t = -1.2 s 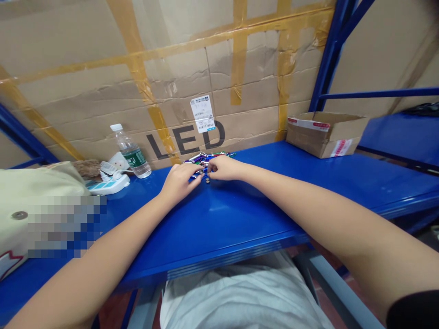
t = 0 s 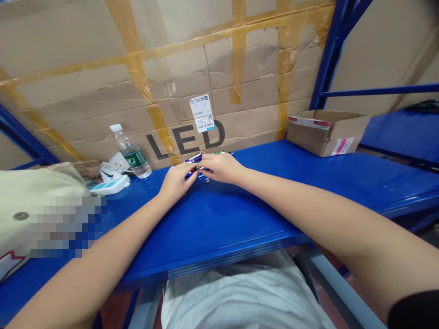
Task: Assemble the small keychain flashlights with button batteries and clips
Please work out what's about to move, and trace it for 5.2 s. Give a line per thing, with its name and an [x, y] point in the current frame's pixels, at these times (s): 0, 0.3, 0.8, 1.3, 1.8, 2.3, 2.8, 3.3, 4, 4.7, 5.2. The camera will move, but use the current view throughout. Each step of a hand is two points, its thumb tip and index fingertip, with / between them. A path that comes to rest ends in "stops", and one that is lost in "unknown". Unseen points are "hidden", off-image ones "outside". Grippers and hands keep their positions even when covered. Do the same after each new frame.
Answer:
small black keychain flashlight: [197, 169] [197, 168] [203, 170] [203, 171] [203, 173] [203, 169] [202, 170] [201, 170] [203, 171] stops
left hand: [198, 171]/[201, 167] [198, 171]/[201, 165] [205, 176]/[204, 170] [208, 179]/[206, 171] [206, 180]/[203, 171] [198, 173]/[200, 171] [199, 169]/[199, 169] [200, 172]/[201, 172] [199, 177]/[198, 176] [202, 187]/[202, 187] [201, 179]/[203, 174]
right hand: [201, 170]/[200, 169] [206, 160]/[201, 156] [202, 164]/[204, 161] [203, 163]/[204, 162] [209, 177]/[205, 179] [210, 171]/[210, 173] [207, 176]/[205, 177] [206, 177]/[203, 178] [208, 174]/[205, 175] [209, 177]/[206, 178] [206, 179]/[200, 180]

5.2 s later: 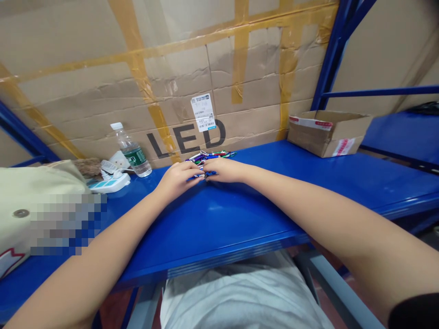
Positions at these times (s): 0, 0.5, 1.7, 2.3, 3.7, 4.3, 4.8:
small black keychain flashlight: [205, 173] [208, 168] [206, 171] [206, 171] [181, 182] stops
left hand: [202, 178]/[204, 174] [202, 178]/[202, 175] [207, 175]/[208, 173] [206, 175]/[207, 170] [154, 210]/[154, 206] [157, 216]/[158, 208] [149, 220]/[151, 213]
right hand: [207, 179]/[201, 179] [213, 172]/[213, 173] [215, 176]/[215, 178] [214, 177]/[209, 179] [214, 179]/[210, 180] [212, 177]/[213, 178] [214, 177]/[213, 178]

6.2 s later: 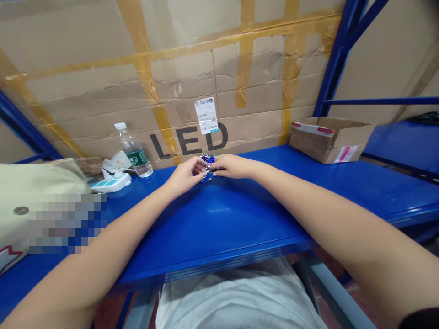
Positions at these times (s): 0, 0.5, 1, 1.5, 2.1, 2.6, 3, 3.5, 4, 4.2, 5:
small black keychain flashlight: [207, 168] [205, 168] [207, 169] [207, 170] [209, 166] [218, 175] [210, 166] [213, 172] [206, 167] [207, 165] [210, 169]
left hand: [205, 174]/[205, 167] [204, 173]/[203, 166] [208, 174]/[208, 169] [205, 169]/[203, 176] [210, 168]/[209, 174] [211, 178]/[211, 182] [204, 167]/[201, 175] [203, 170]/[204, 173] [203, 166]/[203, 171] [203, 164]/[202, 171] [209, 168]/[206, 176]
right hand: [214, 174]/[213, 177] [213, 172]/[209, 176] [212, 176]/[213, 174] [210, 172]/[208, 171] [205, 162]/[211, 171] [208, 167]/[211, 174] [209, 170]/[210, 168] [205, 168]/[213, 177] [206, 165]/[216, 175] [204, 164]/[211, 169] [215, 173]/[212, 167]

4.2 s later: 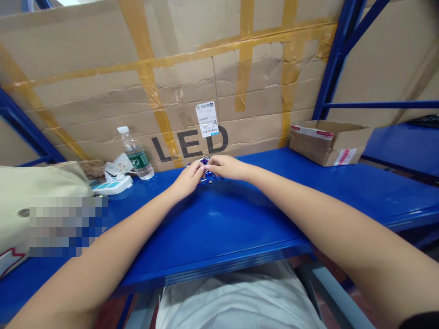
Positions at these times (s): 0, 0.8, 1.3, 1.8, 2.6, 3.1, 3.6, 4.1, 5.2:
small black keychain flashlight: [208, 168] [211, 172] [209, 169] [210, 170] [216, 179] [215, 177] [216, 178] [216, 179] [213, 174]
left hand: [205, 167]/[204, 174] [210, 171]/[208, 178] [208, 169]/[205, 175] [208, 169]/[206, 176] [211, 179]/[209, 185] [215, 178]/[212, 184] [215, 182]/[211, 185] [208, 180]/[210, 180] [212, 176]/[216, 175]
right hand: [206, 167]/[212, 172] [216, 176]/[214, 170] [213, 172]/[213, 169] [212, 175]/[214, 170] [223, 186]/[220, 188] [223, 178]/[219, 181] [224, 181]/[221, 184] [224, 190]/[222, 190] [214, 182]/[210, 182]

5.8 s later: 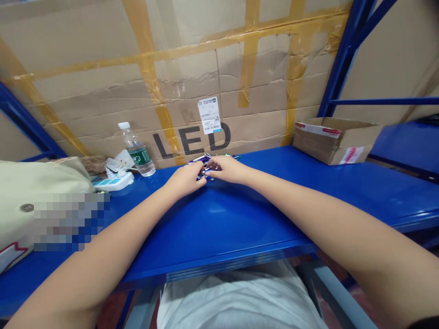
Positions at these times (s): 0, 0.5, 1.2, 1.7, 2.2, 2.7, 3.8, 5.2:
left hand: [204, 177]/[204, 173] [208, 170]/[211, 169] [208, 174]/[212, 174] [206, 172]/[211, 169] [207, 171]/[212, 167] [207, 172]/[211, 167] [208, 168]/[212, 165] [212, 174]/[215, 171]
right hand: [208, 173]/[207, 169] [212, 167]/[213, 169] [217, 173]/[213, 173] [209, 169]/[214, 177] [209, 168]/[213, 176] [209, 167]/[216, 174] [211, 164]/[216, 173] [213, 168]/[218, 177]

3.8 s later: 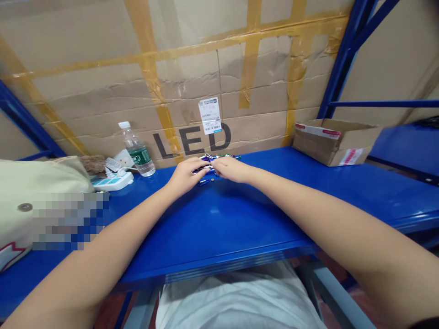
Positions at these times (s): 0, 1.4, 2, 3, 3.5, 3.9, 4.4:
small black keychain flashlight: [211, 165] [212, 169] [207, 167] [205, 169] stops
left hand: [209, 168]/[213, 165] [213, 174]/[216, 171] [204, 162]/[204, 171] [201, 162]/[201, 168] [201, 158]/[201, 164] [201, 160]/[197, 175] [199, 156]/[197, 173]
right hand: [212, 164]/[216, 173] [214, 168]/[218, 177] [211, 171]/[216, 176] [208, 170]/[213, 177] [205, 169]/[208, 174] [203, 172]/[208, 179] [202, 167]/[207, 176]

